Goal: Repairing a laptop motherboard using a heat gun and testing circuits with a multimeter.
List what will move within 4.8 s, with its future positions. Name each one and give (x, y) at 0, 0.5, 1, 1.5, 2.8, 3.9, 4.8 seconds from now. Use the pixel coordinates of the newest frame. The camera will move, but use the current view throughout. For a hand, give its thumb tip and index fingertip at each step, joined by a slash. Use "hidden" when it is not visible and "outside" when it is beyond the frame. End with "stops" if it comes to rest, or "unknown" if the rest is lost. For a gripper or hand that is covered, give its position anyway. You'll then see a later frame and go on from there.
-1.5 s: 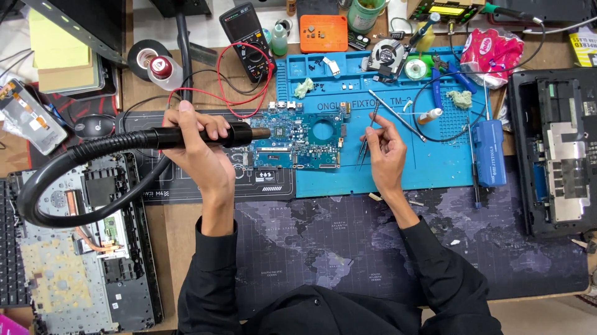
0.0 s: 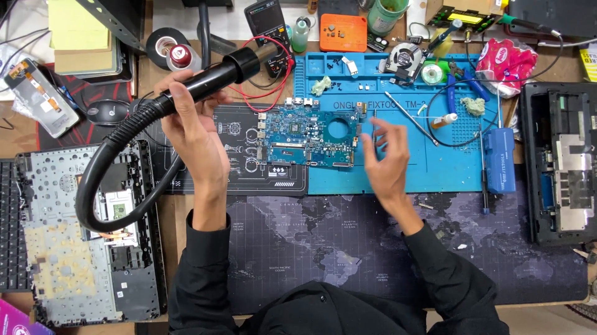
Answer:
black hot air gun with hose: (216, 77) (187, 65) (162, 45) (191, 62) outside outside outside
left hand: (173, 86)/(191, 74) (135, 85)/(164, 58) (126, 72)/(125, 55) (148, 83)/(150, 67) (133, 24)/(117, 10) outside (300, 80)/(298, 66)
right hand: (366, 134)/(371, 120) (210, 170)/(204, 159) (218, 178)/(202, 158) (185, 70)/(182, 80) (234, 197)/(223, 190) (219, 189)/(201, 169) (327, 86)/(324, 82)

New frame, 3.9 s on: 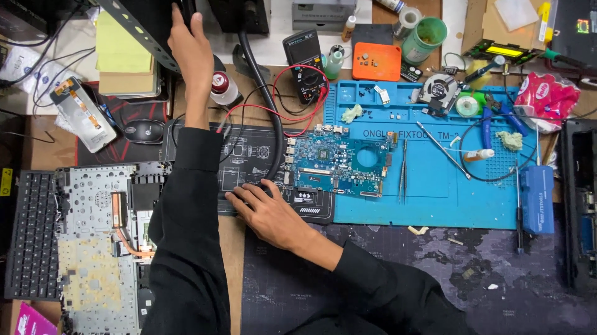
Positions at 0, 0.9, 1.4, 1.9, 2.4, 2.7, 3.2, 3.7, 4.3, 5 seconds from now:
small green squeeze bottle: (334, 62) (334, 62) (338, 59) (351, 84) (336, 193) (338, 208) (340, 205) (339, 205) (338, 201) (341, 196)
pale green cloth wad: (352, 114) (350, 117) (349, 117) (380, 133) (388, 193) (376, 198) (396, 202) (389, 203) (378, 195) (372, 196)
left hand: (195, 15)/(174, 2) (332, 111)/(331, 98) (341, 61)/(339, 45) (355, 75)/(358, 72) (340, 180)/(347, 181) (346, 197)/(354, 201) (355, 202)/(363, 206) (353, 200)/(355, 192) (364, 210)/(368, 195) (366, 206)/(366, 192)
right hand: (244, 213)/(228, 194) (356, 114)/(354, 110) (354, 112)/(356, 114) (387, 134)/(383, 132) (396, 197)/(391, 188) (384, 203)/(382, 190) (398, 199)/(388, 189) (394, 200)/(393, 188) (375, 205)/(377, 181) (371, 205)/(373, 183)

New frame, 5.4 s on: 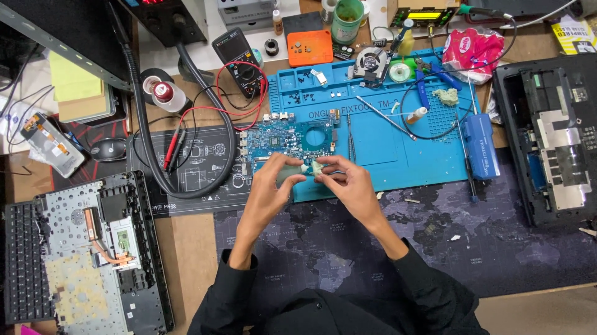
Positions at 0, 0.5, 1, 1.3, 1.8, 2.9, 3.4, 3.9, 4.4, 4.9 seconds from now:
small green squeeze bottle: (290, 174) (290, 174) (296, 171) (305, 130) (307, 102) stops
pale green cloth wad: (316, 168) (317, 169) (320, 162) (337, 147) (338, 148) (320, 155) (321, 148) (307, 159) stops
left hand: (304, 176)/(303, 165) (304, 178)/(303, 167) (313, 176)/(309, 160) (315, 135)/(312, 118) (314, 106)/(312, 83) (240, 152)/(243, 137) stops
right hand: (318, 177)/(316, 156) (318, 176)/(316, 157) (321, 169)/(322, 148) (341, 154)/(342, 134) (346, 152)/(343, 137) (325, 158)/(321, 158) (325, 152)/(322, 152) (314, 164)/(309, 159) (312, 160)/(312, 159) (313, 156)/(312, 155)

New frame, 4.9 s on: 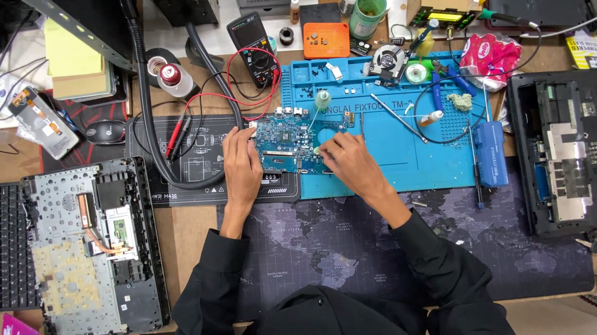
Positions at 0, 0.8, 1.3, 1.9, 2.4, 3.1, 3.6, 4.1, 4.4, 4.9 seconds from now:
metal tweezers: (362, 124) (362, 124) (362, 124) (362, 124) (362, 124) (362, 124) (362, 124) (362, 124) (369, 135) (386, 140)
pale green cloth wad: (317, 151) (316, 157) (306, 135) (325, 148) (324, 165) (332, 164) (334, 165) (386, 128) (405, 130) (405, 130)
blue laptop motherboard: (299, 142) (300, 142) (300, 143) (302, 150) (305, 150) (305, 150) (306, 153) (309, 158) stops
left hand: (250, 142)/(256, 130) (251, 143)/(256, 131) (251, 143)/(256, 132) (252, 143)/(257, 135) (254, 143)/(258, 135) (254, 144)/(258, 136) (254, 144)/(258, 136) (254, 143)/(259, 139) stops
right hand: (324, 152)/(323, 151) (322, 162)/(321, 162) (310, 138)/(307, 136) (329, 153)/(326, 152) (329, 168)/(328, 168) (337, 167)/(335, 166) (338, 169)/(338, 170) (388, 134)/(387, 134) (362, 156)/(368, 146) (386, 157)/(388, 146)

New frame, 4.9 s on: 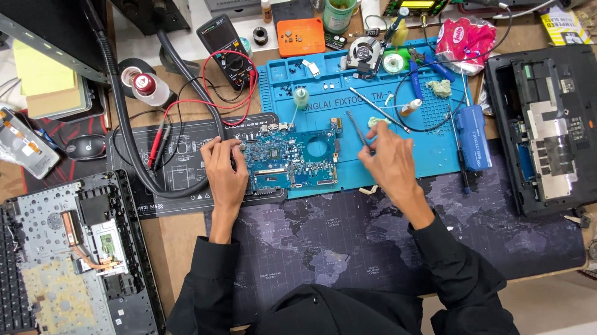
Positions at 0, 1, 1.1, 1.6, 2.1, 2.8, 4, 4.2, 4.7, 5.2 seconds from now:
blue laptop motherboard: (290, 157) (295, 162) (294, 163) (291, 142) (294, 153) stops
left hand: (235, 147)/(241, 146) (247, 156)/(246, 144) (244, 161)/(239, 144) (234, 161)/(240, 161) (242, 178)/(252, 171) (246, 166)/(251, 153) (240, 168)/(245, 153) (242, 167)/(245, 153) (246, 168)/(246, 154) (245, 169)/(247, 158)
right hand: (368, 150)/(369, 139) (344, 133)/(348, 120) (348, 134)/(349, 118) (363, 150)/(366, 154) (362, 176)/(354, 175) (353, 178)/(351, 162) (351, 179)/(352, 164) stops

